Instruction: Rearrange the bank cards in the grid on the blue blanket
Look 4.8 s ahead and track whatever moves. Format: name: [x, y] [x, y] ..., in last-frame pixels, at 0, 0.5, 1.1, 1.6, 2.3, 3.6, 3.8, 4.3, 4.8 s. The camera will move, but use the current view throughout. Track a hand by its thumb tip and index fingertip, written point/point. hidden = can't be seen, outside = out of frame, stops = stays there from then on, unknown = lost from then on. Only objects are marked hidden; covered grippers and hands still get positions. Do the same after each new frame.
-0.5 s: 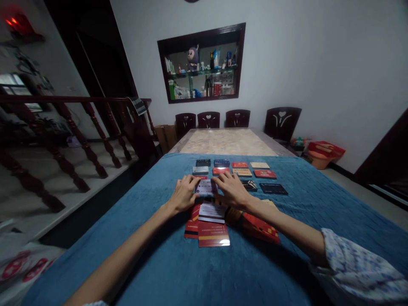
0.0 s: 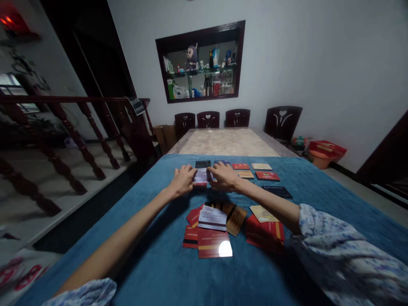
pale yellow bank card: [263, 212] [263, 212] [263, 212] [263, 212] [263, 212] [263, 212] [263, 212] [263, 212] [274, 213]
left hand: [192, 182]/[198, 175] [192, 176]/[196, 171] [193, 176]/[197, 173] [193, 177]/[197, 175] [190, 175]/[195, 173] [220, 190]/[225, 194] [233, 200]/[237, 203] [263, 220]/[261, 220] [263, 221]/[260, 222]
right hand: [211, 182]/[209, 175] [209, 176]/[206, 168] [210, 175]/[206, 171] [209, 178]/[206, 173] [209, 175]/[208, 171] [258, 193]/[258, 197] [269, 205]/[266, 205] [279, 221]/[270, 214] [282, 222]/[270, 216]

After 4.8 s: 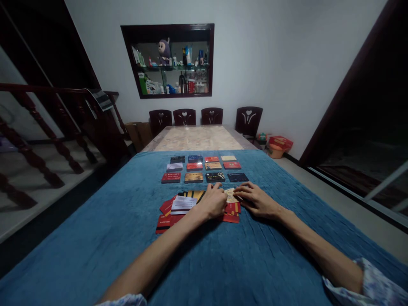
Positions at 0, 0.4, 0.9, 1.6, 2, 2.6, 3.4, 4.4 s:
pale yellow bank card: [231, 194] [232, 193] [233, 191] [231, 191] [232, 190] [231, 190] [233, 176] [232, 154]
left hand: [226, 203]/[224, 204] [227, 204]/[224, 205] [223, 195]/[227, 195] [219, 194]/[225, 189] [219, 195]/[225, 188] [221, 197]/[225, 186] [225, 184]/[226, 175] [224, 161]/[225, 159]
right hand: [239, 201]/[232, 198] [240, 200]/[235, 200] [245, 190]/[239, 189] [242, 195]/[235, 186] [243, 196]/[234, 184] [239, 196]/[234, 183] [241, 183]/[236, 173] [237, 160]/[236, 158]

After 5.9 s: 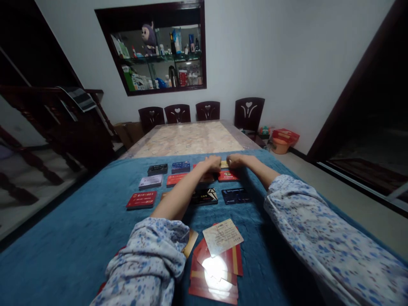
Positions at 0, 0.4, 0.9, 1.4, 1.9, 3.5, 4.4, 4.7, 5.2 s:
lavender bank card: [134, 279] [134, 279] [134, 279] [134, 279] [134, 279] [125, 289] [130, 272] [134, 264] [141, 257]
left hand: [218, 171]/[220, 165] [211, 167]/[214, 164] [198, 179]/[202, 180] [179, 204]/[186, 202] [149, 236]/[161, 228] [126, 288]/[140, 275] [128, 256]/[144, 238] [131, 252]/[145, 235] [135, 247]/[149, 225]
right hand: [228, 169]/[228, 166] [232, 168]/[227, 159] [226, 168]/[222, 166] [205, 195]/[204, 196] [178, 230]/[174, 224] [161, 277]/[160, 259] [172, 238]/[159, 234] [173, 237]/[159, 230] [174, 235]/[161, 222]

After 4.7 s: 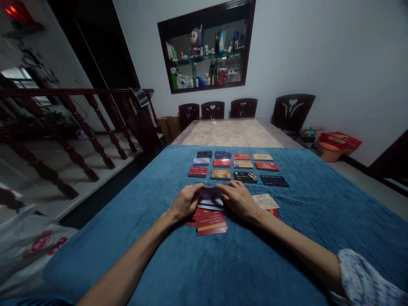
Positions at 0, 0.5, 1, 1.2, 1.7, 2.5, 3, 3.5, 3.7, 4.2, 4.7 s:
lavender bank card: [210, 194] [212, 193] [211, 191] [212, 190] [209, 183] [201, 163] stops
left hand: [197, 195]/[205, 188] [199, 194]/[206, 184] [203, 199]/[208, 183] [203, 198]/[209, 182] [201, 190]/[206, 176] [194, 170]/[198, 165] [195, 165]/[198, 160] stops
right hand: [223, 194]/[214, 188] [223, 193]/[214, 184] [221, 197]/[215, 183] [221, 196]/[216, 182] [218, 189]/[213, 177] [209, 170]/[209, 163] [209, 164]/[208, 160] stops

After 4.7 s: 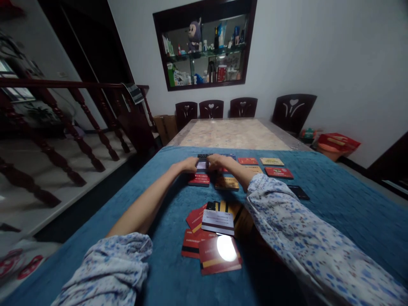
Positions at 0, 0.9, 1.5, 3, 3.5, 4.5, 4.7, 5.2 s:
red bank card with gold stripe: [220, 253] [220, 253] [220, 253] [213, 249] [213, 234] [214, 221] [213, 219] [212, 212]
left hand: [194, 172]/[198, 166] [195, 176]/[200, 172] [196, 203]/[204, 195] [198, 258]/[201, 260] [194, 236]/[208, 234] [195, 223]/[204, 215] [196, 222]/[202, 214] [196, 220]/[203, 201]
right hand: [212, 173]/[209, 167] [220, 169]/[218, 170] [227, 200]/[225, 202] [228, 256]/[224, 253] [231, 231]/[215, 223] [226, 228]/[216, 214] [226, 227]/[216, 212] [226, 217]/[217, 203]

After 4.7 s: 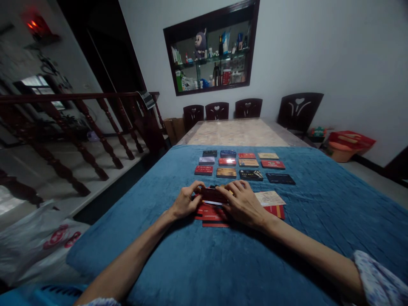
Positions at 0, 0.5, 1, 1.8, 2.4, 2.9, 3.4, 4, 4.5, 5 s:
red bank card with gold stripe: [214, 195] [212, 190] [207, 180] [204, 169] stops
left hand: [200, 196]/[205, 191] [201, 196]/[206, 182] [198, 188]/[204, 174] [195, 175]/[201, 169] [196, 174]/[200, 171] [196, 175]/[201, 171] [195, 175]/[199, 165] [195, 179]/[198, 172] [216, 187]/[221, 183] [242, 208]/[237, 201]
right hand: [223, 201]/[215, 190] [224, 193]/[217, 183] [215, 189]/[214, 176] [209, 175]/[212, 171] [209, 176]/[212, 172] [211, 177]/[210, 172] [211, 177]/[210, 169] [220, 170]/[218, 167] [240, 188]/[234, 186] [242, 194]/[233, 191]

